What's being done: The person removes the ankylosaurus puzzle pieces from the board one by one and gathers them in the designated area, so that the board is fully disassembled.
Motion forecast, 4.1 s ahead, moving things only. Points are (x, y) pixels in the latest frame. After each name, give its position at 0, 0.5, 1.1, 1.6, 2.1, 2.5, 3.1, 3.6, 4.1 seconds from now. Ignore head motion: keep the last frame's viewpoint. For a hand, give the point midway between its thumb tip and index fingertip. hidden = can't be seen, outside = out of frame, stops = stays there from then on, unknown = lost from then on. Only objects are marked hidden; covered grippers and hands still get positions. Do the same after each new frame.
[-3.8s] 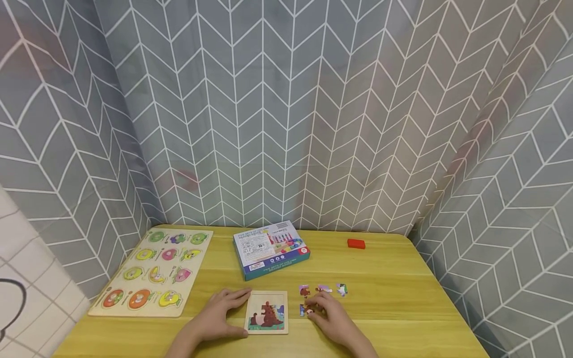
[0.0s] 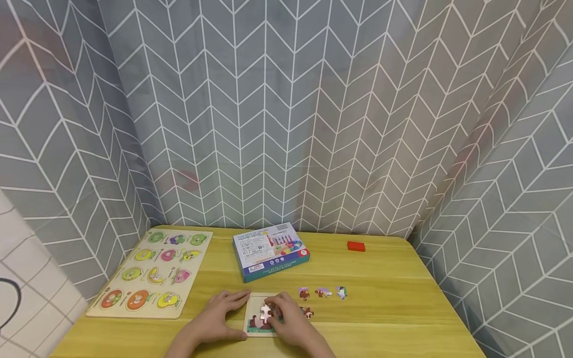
brown cross-shaped jigsaw piece: (266, 312) (266, 312) (267, 311) (267, 306) (302, 298) (332, 302) (328, 311) stops
right hand: (261, 313) (261, 312) (262, 310) (262, 307) (296, 297) (328, 303) (326, 310) stops

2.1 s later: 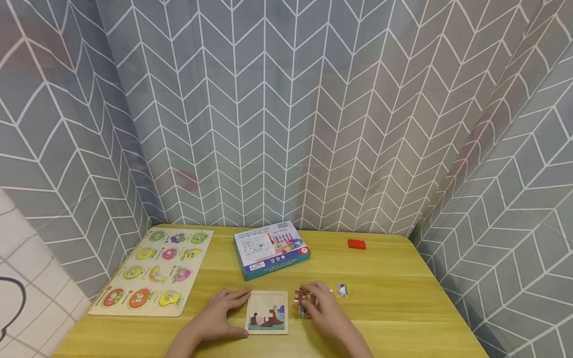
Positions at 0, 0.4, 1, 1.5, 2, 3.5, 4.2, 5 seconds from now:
brown cross-shaped jigsaw piece: (303, 296) (333, 300) (329, 309) stops
right hand: (297, 295) (328, 301) (327, 308) (328, 310) (329, 310) (326, 305) (287, 290) (269, 317)

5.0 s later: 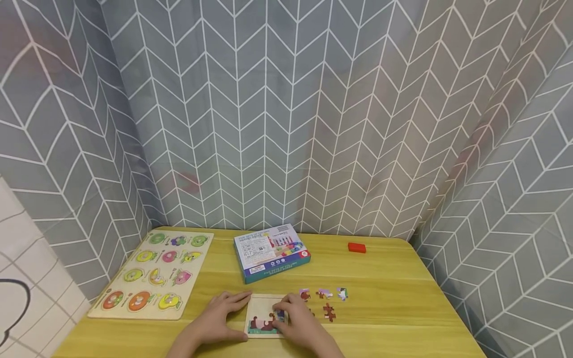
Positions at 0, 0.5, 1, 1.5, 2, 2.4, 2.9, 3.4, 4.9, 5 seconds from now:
blue and purple jigsaw piece with brown tab: (279, 314) (279, 314) (279, 314) (279, 313) (281, 314) (281, 313) (280, 312) (279, 314) (349, 310) (348, 311)
right hand: (268, 320) (269, 319) (269, 319) (271, 319) (272, 318) (272, 316) (274, 317) (274, 319) (348, 313) (346, 314)

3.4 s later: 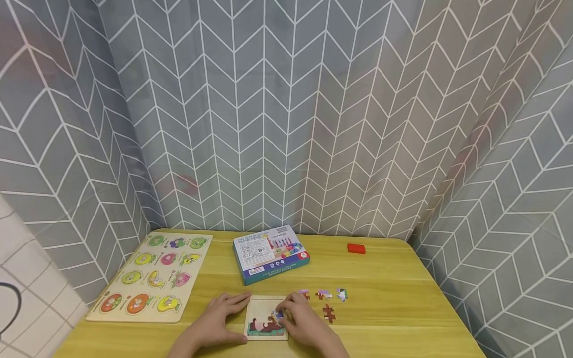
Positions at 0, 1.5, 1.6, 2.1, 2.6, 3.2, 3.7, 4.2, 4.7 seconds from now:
blue and purple jigsaw piece with brown tab: (278, 315) (349, 311) stops
right hand: (274, 320) (347, 314) (346, 315) (344, 314) (344, 314) (344, 313) (342, 309) (295, 301) (256, 313)

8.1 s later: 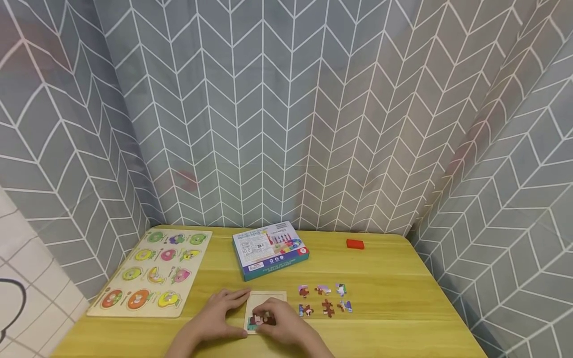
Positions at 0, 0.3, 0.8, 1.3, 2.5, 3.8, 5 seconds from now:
green and brown corner jigsaw piece: (254, 322) (255, 321) (264, 310) (301, 322) (306, 333) (303, 332) hidden
right hand: (250, 324) (251, 323) (261, 311) (297, 323) (304, 337) (303, 326) (258, 317)

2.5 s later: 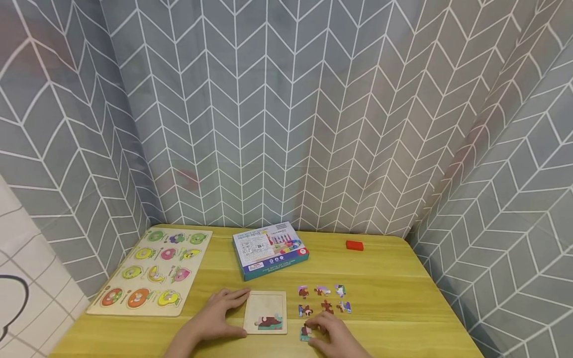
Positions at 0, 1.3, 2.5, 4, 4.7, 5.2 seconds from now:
right hand: (303, 337) (303, 326) (257, 317) (259, 326) stops

